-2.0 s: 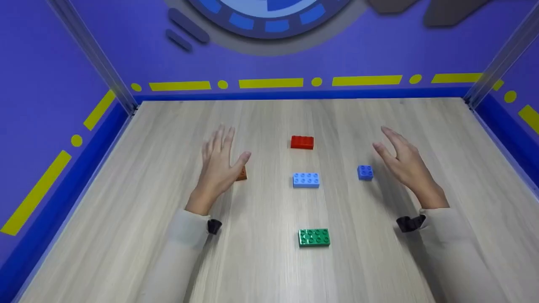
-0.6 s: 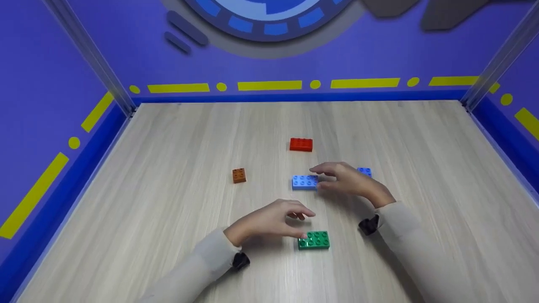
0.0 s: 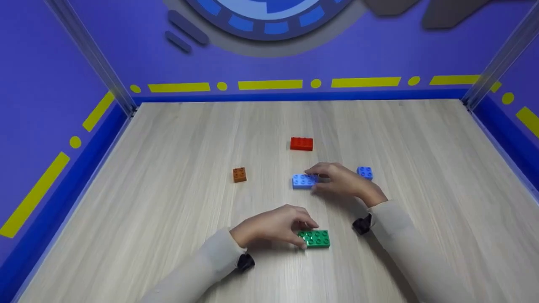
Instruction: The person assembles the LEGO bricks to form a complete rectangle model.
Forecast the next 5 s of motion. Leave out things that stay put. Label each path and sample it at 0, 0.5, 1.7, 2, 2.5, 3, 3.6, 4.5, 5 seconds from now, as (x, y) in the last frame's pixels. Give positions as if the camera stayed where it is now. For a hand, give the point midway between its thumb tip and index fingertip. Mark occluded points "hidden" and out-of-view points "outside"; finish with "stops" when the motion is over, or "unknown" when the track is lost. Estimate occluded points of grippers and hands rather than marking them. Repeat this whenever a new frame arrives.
green 2x4 brick: (314, 239) (314, 239) (302, 225) (301, 221) (297, 217) (296, 213) (295, 211) (294, 206) (294, 204)
light blue 2x4 brick: (305, 182) (307, 183) (316, 189) (318, 190) (320, 193) (321, 194) stops
left hand: (314, 240) (313, 241) (301, 227) (300, 224) (297, 220) (296, 216) (294, 213) (293, 207) (292, 205)
right hand: (311, 185) (312, 186) (320, 192) (324, 194) (326, 196) (327, 198) stops

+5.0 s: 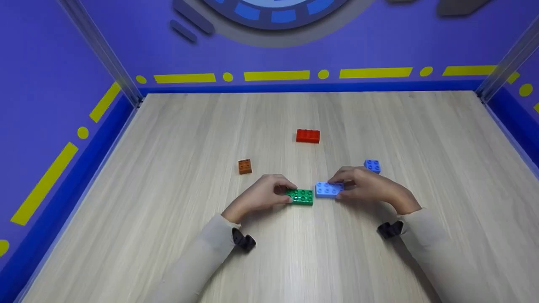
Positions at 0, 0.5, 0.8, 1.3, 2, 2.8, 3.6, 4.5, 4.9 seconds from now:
right hand: (335, 194) (335, 195) (335, 195) (335, 196) (335, 196) (335, 197) (330, 170) (321, 148) (319, 143)

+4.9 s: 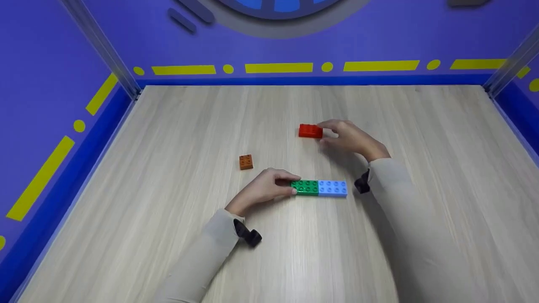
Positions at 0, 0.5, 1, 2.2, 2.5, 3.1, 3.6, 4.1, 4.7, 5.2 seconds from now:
red 2x4 brick: (311, 131) (310, 131) (314, 136) (318, 143) (318, 145) (320, 148) (322, 152) (322, 157) (323, 163) (323, 168)
right hand: (323, 138) (320, 137) (320, 140) (324, 147) (324, 149) (326, 151) (328, 157) (329, 162) (330, 168) (329, 174)

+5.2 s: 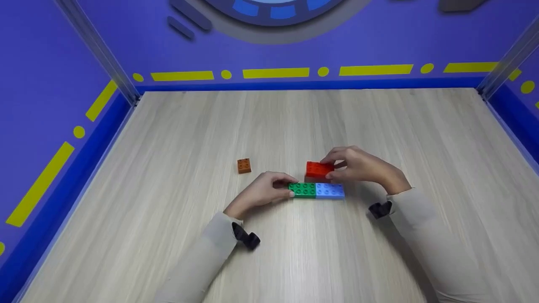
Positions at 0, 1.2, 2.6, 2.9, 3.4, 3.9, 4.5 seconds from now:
red 2x4 brick: (320, 170) (318, 181) (317, 186) stops
right hand: (326, 176) (324, 187) (324, 192) stops

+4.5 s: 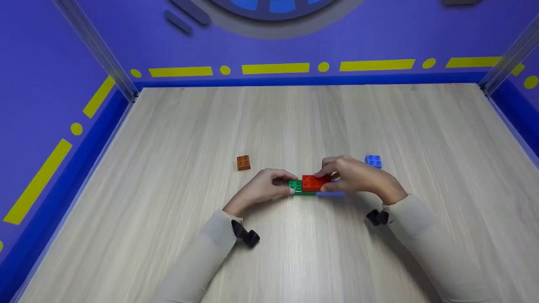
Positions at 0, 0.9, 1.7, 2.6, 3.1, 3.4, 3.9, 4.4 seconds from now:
left hand: (299, 188) (299, 188) (299, 188) (297, 187) (287, 175) (276, 165) (260, 162) (253, 164)

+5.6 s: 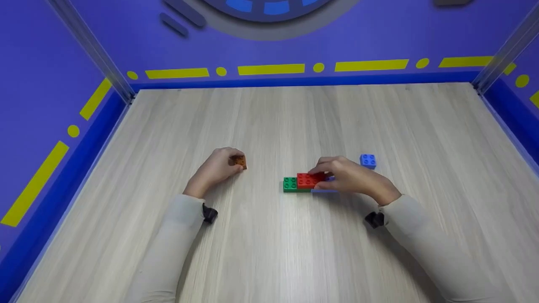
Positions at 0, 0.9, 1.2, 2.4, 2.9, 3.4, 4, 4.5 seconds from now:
orange-brown 2x2 brick: (240, 162) (247, 162) (253, 164) (273, 170) (278, 171) (283, 175) (288, 178) (289, 180)
left hand: (248, 164) (254, 165) (260, 167) (280, 174) (285, 176) (291, 179) (296, 182) (297, 183)

